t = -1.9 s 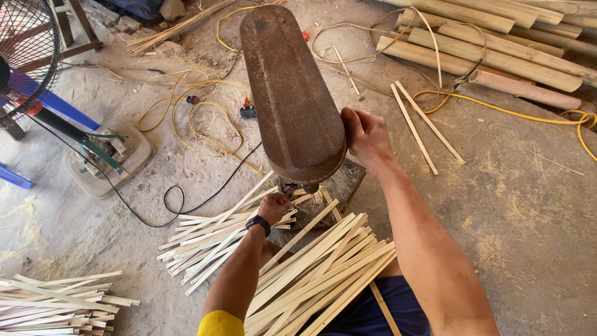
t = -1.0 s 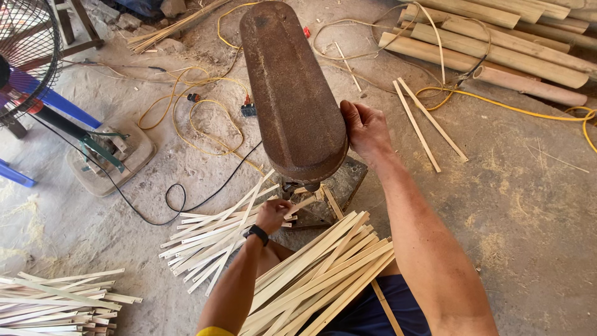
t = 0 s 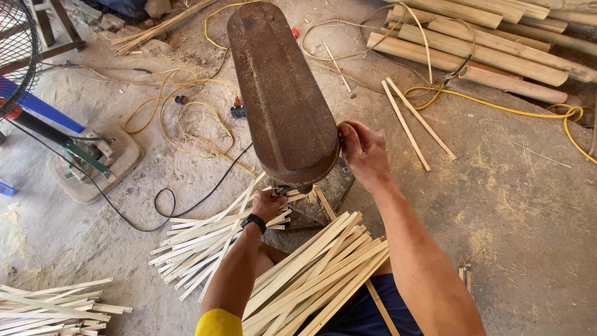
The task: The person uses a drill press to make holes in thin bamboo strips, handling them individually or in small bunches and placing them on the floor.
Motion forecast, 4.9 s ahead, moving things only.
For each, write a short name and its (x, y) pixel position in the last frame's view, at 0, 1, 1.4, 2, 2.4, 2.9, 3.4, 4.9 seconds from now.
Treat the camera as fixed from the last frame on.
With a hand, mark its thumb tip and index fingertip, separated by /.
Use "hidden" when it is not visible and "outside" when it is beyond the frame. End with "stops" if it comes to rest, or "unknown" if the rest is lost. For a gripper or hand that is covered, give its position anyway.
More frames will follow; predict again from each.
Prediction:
drill press feed lever: (343, 136) (340, 116) (342, 116) (342, 118) (342, 120) (342, 121) (341, 117) (345, 145)
thin bamboo strip: (256, 214) (256, 217) (233, 232) hidden hidden hidden hidden hidden
thin bamboo strip: hidden hidden hidden (283, 239) (270, 248) (252, 222) (254, 218) (254, 218)
left hand: (286, 199)/(280, 201) (285, 201)/(280, 201) (294, 218)/(293, 217) (305, 222)/(308, 222) (305, 230)/(306, 230) (278, 206)/(276, 203) (279, 201)/(277, 199) (282, 202)/(281, 201)
right hand: (344, 130)/(334, 135) (334, 109)/(327, 114) (337, 109)/(328, 113) (337, 111)/(329, 120) (337, 113)/(330, 123) (338, 114)/(330, 122) (336, 109)/(331, 114) (348, 141)/(337, 141)

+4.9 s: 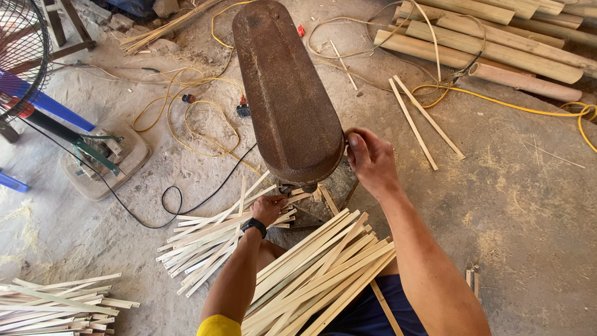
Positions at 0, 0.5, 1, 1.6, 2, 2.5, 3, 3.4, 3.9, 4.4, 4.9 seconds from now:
drill press feed lever: (349, 143) (344, 109) (345, 110) (344, 112) (345, 122) (348, 142) (346, 137) (342, 111) (344, 113) (342, 116) (343, 120)
thin bamboo strip: (258, 216) (237, 224) hidden hidden hidden hidden hidden hidden hidden hidden hidden
thin bamboo strip: hidden hidden (277, 244) (261, 217) (262, 218) (262, 218) (262, 219) (242, 224) hidden hidden hidden
thin bamboo strip: hidden hidden hidden hidden hidden hidden hidden hidden (283, 246) (258, 218) (260, 215)
left hand: (286, 200)/(285, 199) (264, 209)/(262, 203) (305, 220)/(308, 217) (288, 201)/(287, 197) (288, 202)/(287, 198) (288, 202)/(287, 198) (287, 203)/(287, 198) (270, 206)/(270, 202) (311, 225)/(313, 224) (285, 203)/(285, 199) (289, 203)/(288, 199)
right hand: (352, 139)/(341, 139) (340, 98)/(333, 106) (340, 101)/(332, 109) (339, 101)/(330, 113) (344, 114)/(334, 121) (351, 140)/(342, 139) (348, 128)/(337, 138) (337, 100)/(330, 115) (340, 103)/(332, 113) (338, 106)/(330, 116) (342, 113)/(332, 123)

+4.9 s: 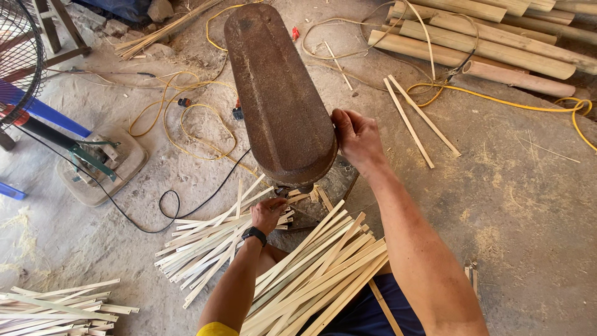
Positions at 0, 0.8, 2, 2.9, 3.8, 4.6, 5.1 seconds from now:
drill press feed lever: (337, 122) (342, 148) (336, 112) (336, 116) (340, 139) (341, 147) (339, 115)
thin bamboo strip: hidden hidden (282, 246) (256, 218) (256, 214) (256, 214) (238, 226)
left hand: (286, 205)/(285, 202) (285, 204)/(284, 201) (308, 223)/(309, 221) (283, 204)/(283, 199) (283, 202)/(284, 197) (283, 202)/(283, 197) (267, 206)/(266, 202)
right hand: (335, 115)/(327, 125) (345, 147)/(336, 146) (328, 101)/(324, 109) (331, 108)/(323, 119) (342, 135)/(333, 136) (345, 143)/(335, 144) (333, 106)/(325, 115)

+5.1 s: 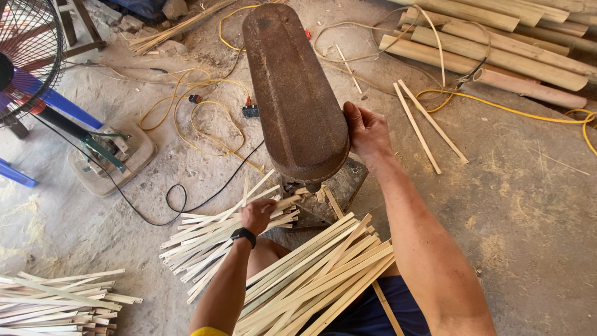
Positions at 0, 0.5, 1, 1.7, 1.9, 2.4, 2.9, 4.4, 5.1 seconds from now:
drill press feed lever: (351, 116) (349, 116) (350, 119) (346, 116) (346, 120) (349, 139) (352, 152) (349, 117) (348, 118)
thin bamboo strip: hidden (288, 253) (261, 221) (262, 215) (263, 216) (263, 215) (264, 215) hidden hidden
thin bamboo strip: hidden hidden hidden hidden hidden hidden hidden (277, 239) (264, 214)
left hand: (275, 205)/(274, 201) (320, 229)/(321, 228) (288, 206)/(287, 201) (290, 200)/(289, 196) (290, 201)/(290, 198) (290, 200)/(291, 199) (291, 200)/(291, 199) (307, 218)/(309, 216) (289, 200)/(288, 198)
right hand: (345, 107)/(336, 115) (344, 110)/(336, 114) (347, 112)/(338, 121) (340, 108)/(334, 114) (343, 112)/(334, 123) (351, 136)/(342, 136) (355, 150)/(346, 149) (344, 108)/(337, 117) (346, 109)/(337, 121)

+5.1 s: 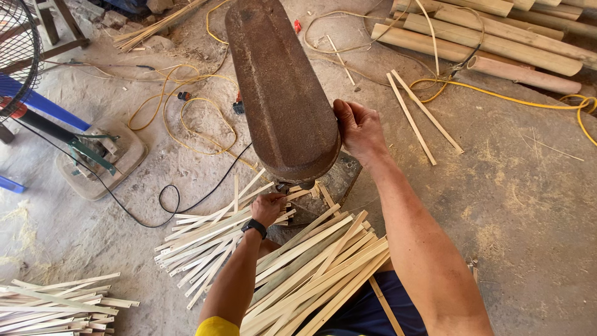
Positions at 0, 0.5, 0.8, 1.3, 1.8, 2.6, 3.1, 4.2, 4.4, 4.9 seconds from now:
drill press feed lever: (340, 114) (341, 127) (343, 139) (342, 139) (339, 105) (338, 108) (338, 110) (343, 145) (345, 145) (348, 154)
thin bamboo strip: (258, 214) (258, 213) (259, 213) (259, 214) (236, 224) hidden hidden hidden hidden hidden
left hand: (283, 199)/(283, 196) (284, 198)/(284, 196) (285, 198)/(284, 196) (285, 199)/(285, 197) (268, 205)/(266, 200) (284, 200)/(280, 199) stops
right hand: (337, 105)/(328, 118) (341, 121)/(331, 127) (346, 135)/(337, 136) (345, 135)/(335, 138) (333, 94)/(327, 105) (333, 98)/(325, 113) (334, 102)/(326, 112) (348, 142)/(337, 143) (349, 141)/(338, 142) (354, 149)/(340, 151)

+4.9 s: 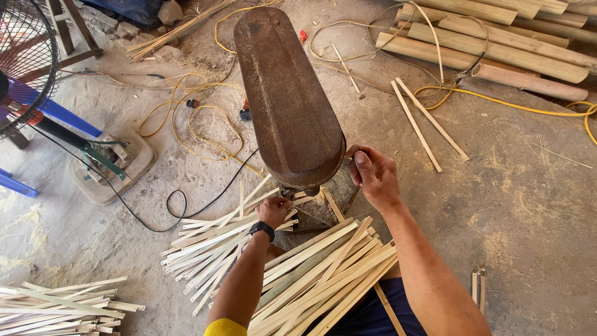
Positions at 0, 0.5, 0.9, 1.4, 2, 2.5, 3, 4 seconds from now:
drill press feed lever: (353, 160) (341, 113) (343, 113) (342, 116) (344, 125) (347, 144) (345, 140) (342, 114)
thin bamboo strip: (265, 217) (252, 222) hidden hidden hidden hidden hidden hidden
thin bamboo strip: hidden hidden (290, 253) (261, 221) (261, 216) (261, 216) (261, 218) hidden
left hand: (290, 202)/(289, 203) (278, 205)/(279, 205) (323, 235)/(321, 234) (289, 205)/(285, 205) (290, 204)/(287, 203) (289, 203)/(287, 203) (291, 205)/(288, 205) (315, 235)/(313, 235)
right hand: (359, 155)/(345, 157) (334, 103)/(328, 118) (337, 103)/(331, 117) (336, 107)/(331, 121) (344, 118)/(334, 127) (350, 141)/(340, 143) (347, 130)/(337, 140) (337, 106)/(330, 116)

